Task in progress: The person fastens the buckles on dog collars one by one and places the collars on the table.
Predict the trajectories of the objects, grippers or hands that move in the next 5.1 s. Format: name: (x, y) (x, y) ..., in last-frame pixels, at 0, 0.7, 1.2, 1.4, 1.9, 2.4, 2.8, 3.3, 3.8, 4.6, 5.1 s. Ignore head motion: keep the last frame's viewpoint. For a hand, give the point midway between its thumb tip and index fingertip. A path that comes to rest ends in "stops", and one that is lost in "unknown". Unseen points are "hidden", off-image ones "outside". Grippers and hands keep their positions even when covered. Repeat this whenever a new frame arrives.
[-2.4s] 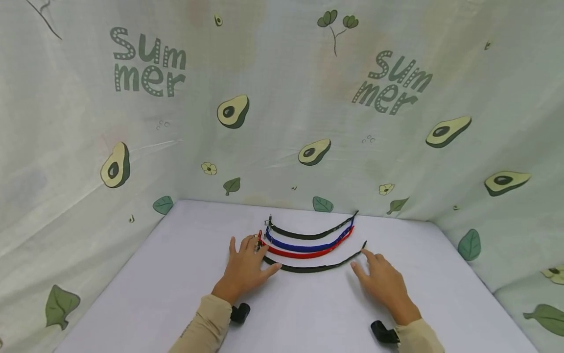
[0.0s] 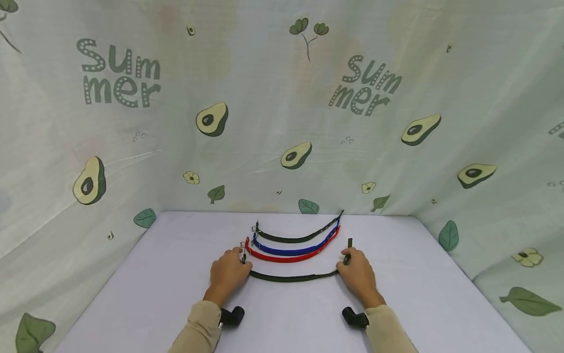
dark green dog collar: (293, 279) (293, 282) (292, 283) (293, 283) (298, 288) (303, 291) (305, 296) (307, 300) (305, 295) (305, 292) (308, 298)
left hand: (244, 261) (246, 263) (244, 260) (244, 257) (250, 244) (266, 235) (275, 234) (282, 236) (286, 236) (295, 243) (299, 245)
right hand: (345, 262) (346, 263) (349, 257) (351, 255) (349, 246) (338, 233) (328, 234) (317, 241) (309, 246) (306, 249) (305, 248)

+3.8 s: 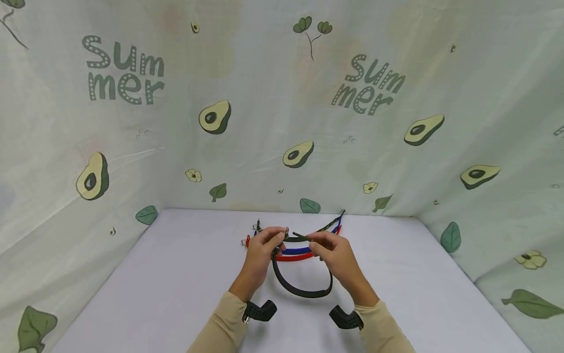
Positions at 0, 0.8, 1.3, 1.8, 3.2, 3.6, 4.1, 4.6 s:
left hand: (287, 235) (296, 242) (300, 244) (299, 241) (305, 245) stops
right hand: (310, 244) (306, 247) (306, 247) (304, 250) (310, 252) (312, 243) (319, 236) (325, 230)

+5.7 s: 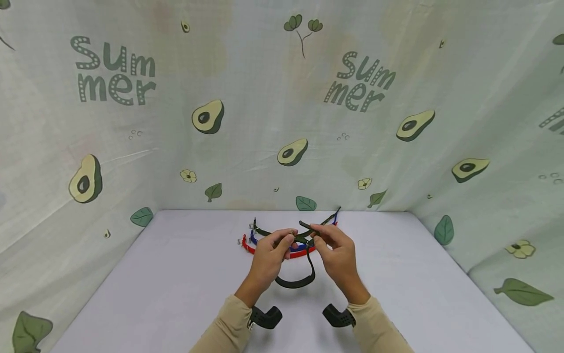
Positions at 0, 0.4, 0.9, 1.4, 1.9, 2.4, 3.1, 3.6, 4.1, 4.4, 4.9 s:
left hand: (297, 238) (301, 239) (301, 240) (300, 241) (302, 241) (293, 234) (290, 229) (302, 242) (306, 243) (308, 243) (312, 247)
right hand: (316, 234) (319, 238) (315, 241) (308, 242) (302, 241) (305, 243) (309, 242) (309, 240) (309, 237) stops

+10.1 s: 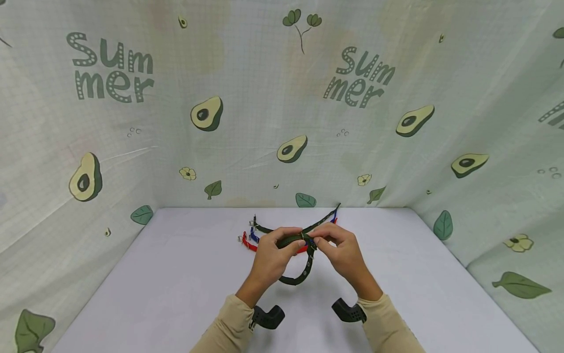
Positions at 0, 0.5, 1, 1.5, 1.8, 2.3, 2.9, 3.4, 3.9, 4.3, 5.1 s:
dark green dog collar: (293, 281) (293, 282) (295, 280) (299, 276) (296, 280) (297, 284) (303, 291) (291, 301) (273, 293) (265, 296) (248, 295)
left hand: (306, 239) (306, 239) (307, 239) (305, 241) (302, 240) (297, 237) (291, 242) (281, 256) (263, 255) (256, 262) (240, 269)
right hand: (315, 241) (314, 240) (313, 240) (312, 238) (307, 240) (309, 242) (303, 244) (291, 252) (287, 263) (282, 274) (267, 278)

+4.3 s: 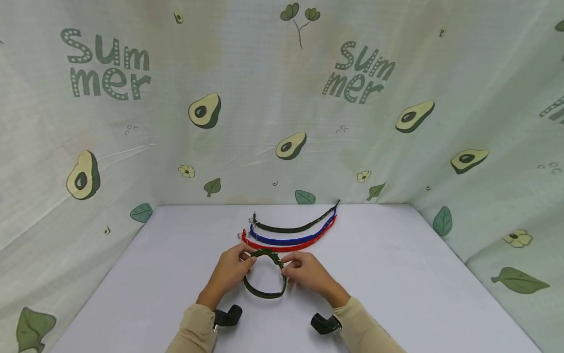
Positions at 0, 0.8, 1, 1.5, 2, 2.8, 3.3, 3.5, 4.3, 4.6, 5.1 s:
dark green dog collar: (264, 295) (247, 293) (249, 295) (260, 297) stops
left hand: (255, 260) (240, 267) (240, 267) (242, 256) (267, 252) (265, 253) (261, 252) (260, 252) (259, 250) (259, 244) (263, 235)
right hand: (282, 272) (267, 275) (268, 275) (288, 260) (322, 245) (320, 247) (328, 247) (332, 248) (333, 249) (332, 246) (330, 242)

